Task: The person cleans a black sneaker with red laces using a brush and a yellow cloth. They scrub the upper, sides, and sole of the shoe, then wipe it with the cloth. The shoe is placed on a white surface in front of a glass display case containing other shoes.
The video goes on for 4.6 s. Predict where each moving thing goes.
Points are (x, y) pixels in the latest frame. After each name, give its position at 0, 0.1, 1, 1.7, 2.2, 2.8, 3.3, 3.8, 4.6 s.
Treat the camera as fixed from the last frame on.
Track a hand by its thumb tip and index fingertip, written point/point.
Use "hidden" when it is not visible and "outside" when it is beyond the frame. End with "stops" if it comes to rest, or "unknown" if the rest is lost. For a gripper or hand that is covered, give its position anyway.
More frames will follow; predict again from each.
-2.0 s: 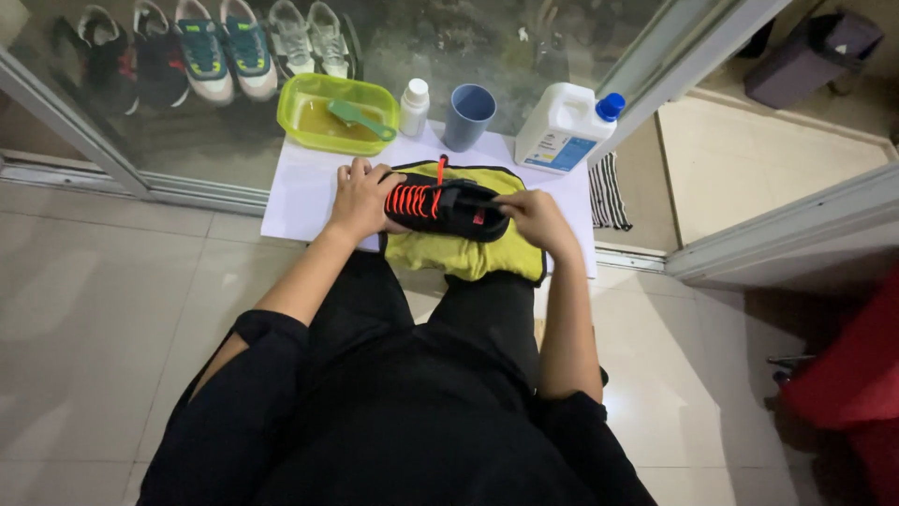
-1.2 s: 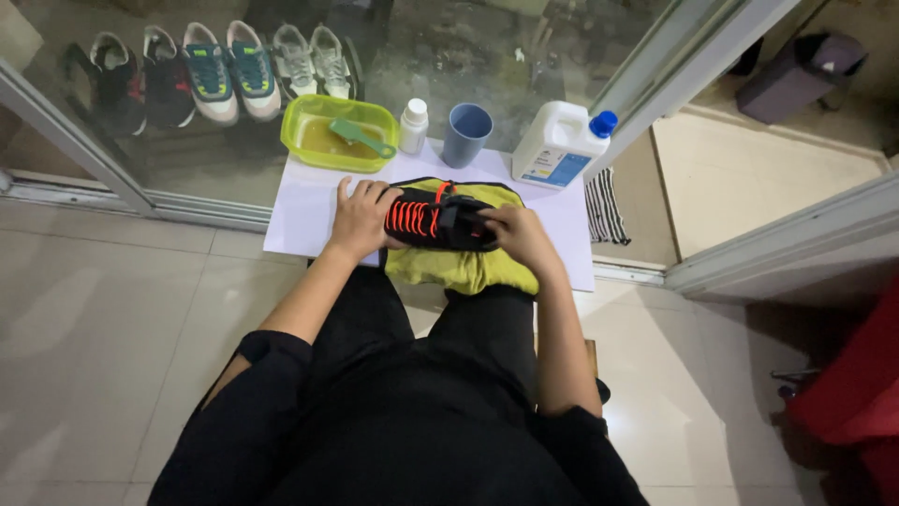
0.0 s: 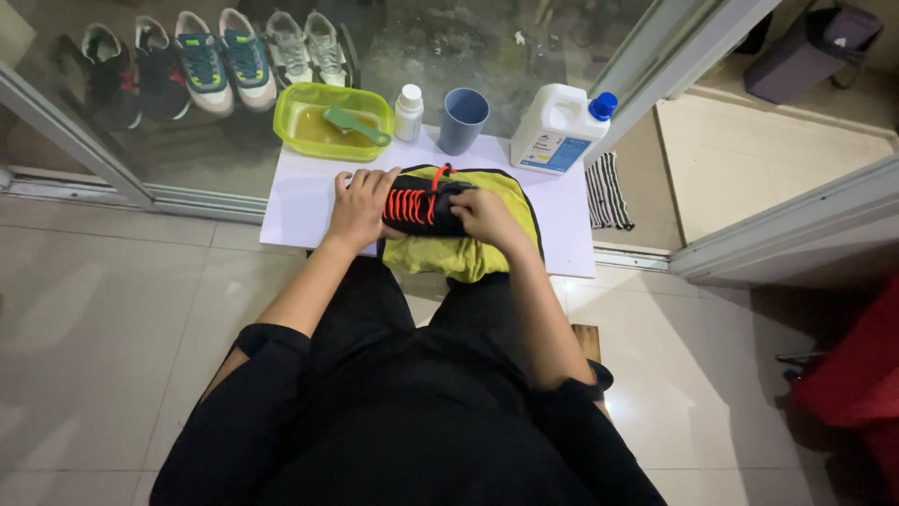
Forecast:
thin black brush: hidden hidden hidden hidden hidden (474, 202) (494, 207) (518, 207) (463, 213)
left hand: (376, 213)/(398, 167) (382, 218)/(391, 166) (377, 209)/(392, 166) (402, 236)/(392, 166) (398, 231)/(387, 173) (400, 233)/(387, 167) (399, 235)/(388, 178) (399, 232)/(395, 167) (424, 239)/(429, 175)
right hand: (452, 211)/(444, 201) (447, 207)/(440, 198) (458, 225)/(447, 214) (453, 222)/(445, 220) (447, 210)/(439, 206) (492, 210)/(475, 200) (510, 214)/(492, 207) (533, 213)/(519, 203) (473, 217)/(461, 208)

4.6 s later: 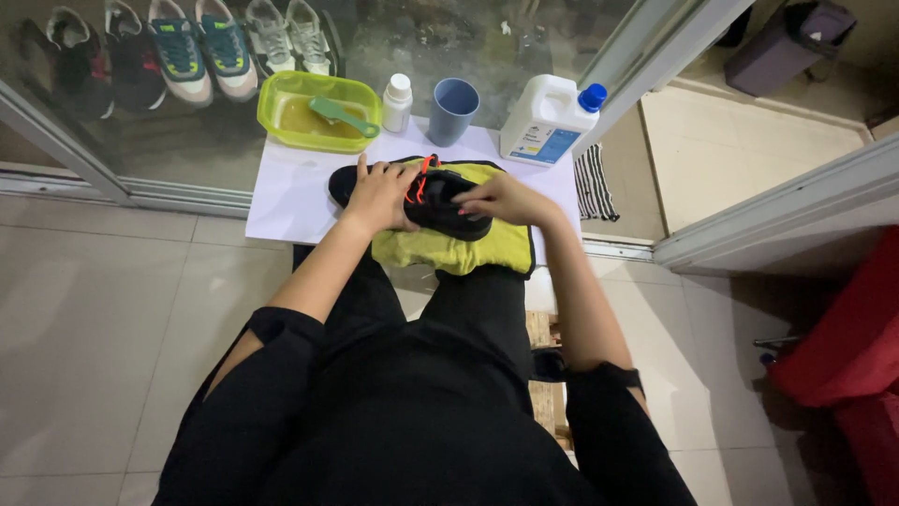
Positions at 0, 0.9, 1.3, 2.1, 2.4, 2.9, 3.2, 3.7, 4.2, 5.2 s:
thin black brush: (455, 205) (465, 201) (472, 205) (458, 191) (458, 177) (457, 177) (488, 174) (492, 185) (504, 207) (339, 134)
left hand: (414, 231)/(419, 166) (414, 229)/(417, 168) (411, 229)/(415, 167) (412, 228)/(414, 171) (413, 230)/(417, 169) (416, 231)/(416, 170) (415, 227)/(416, 168) (418, 228)/(414, 169) (408, 234)/(401, 166) (419, 217)/(389, 184)
right hand: (465, 209)/(453, 200) (474, 206)/(466, 198) (485, 214)/(472, 204) (458, 196)/(456, 190) (472, 120)/(474, 159) (505, 115)/(482, 144) (544, 118)/(519, 140) (525, 155)/(507, 175) (524, 200)/(505, 209) (364, 140)/(356, 131)

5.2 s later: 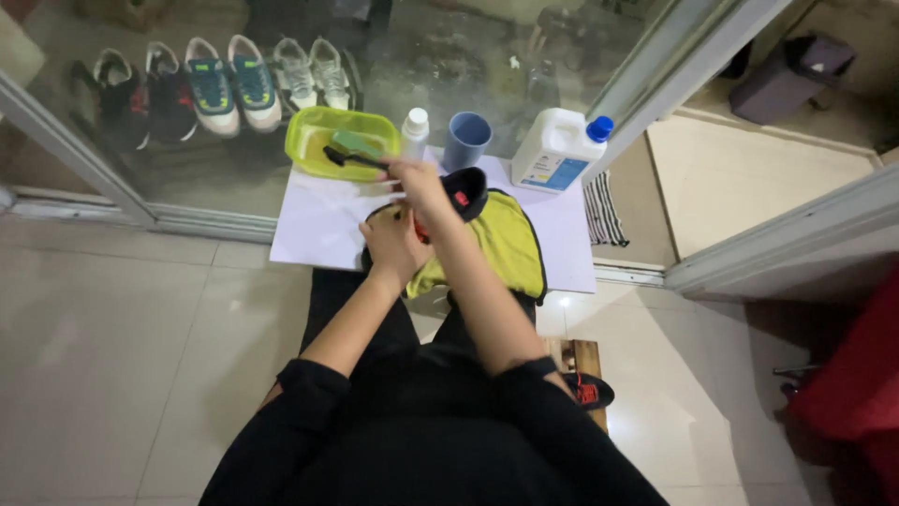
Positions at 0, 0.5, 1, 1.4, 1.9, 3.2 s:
black sneaker with red laces: (427, 221) (433, 220) (454, 229) stops
thin black brush: (365, 162) (512, 204) (523, 228) (522, 232) (513, 245) (497, 273)
left hand: (438, 239)/(410, 207) (439, 257)/(400, 204) (429, 240)/(443, 217) (424, 237)/(450, 218) (431, 281)/(449, 216) (420, 239)/(448, 223)
right hand: (388, 167)/(381, 159) (527, 232)/(524, 215) (529, 243)/(524, 227) (529, 253)/(525, 233) (520, 272)/(513, 253) (502, 293)/(499, 275)

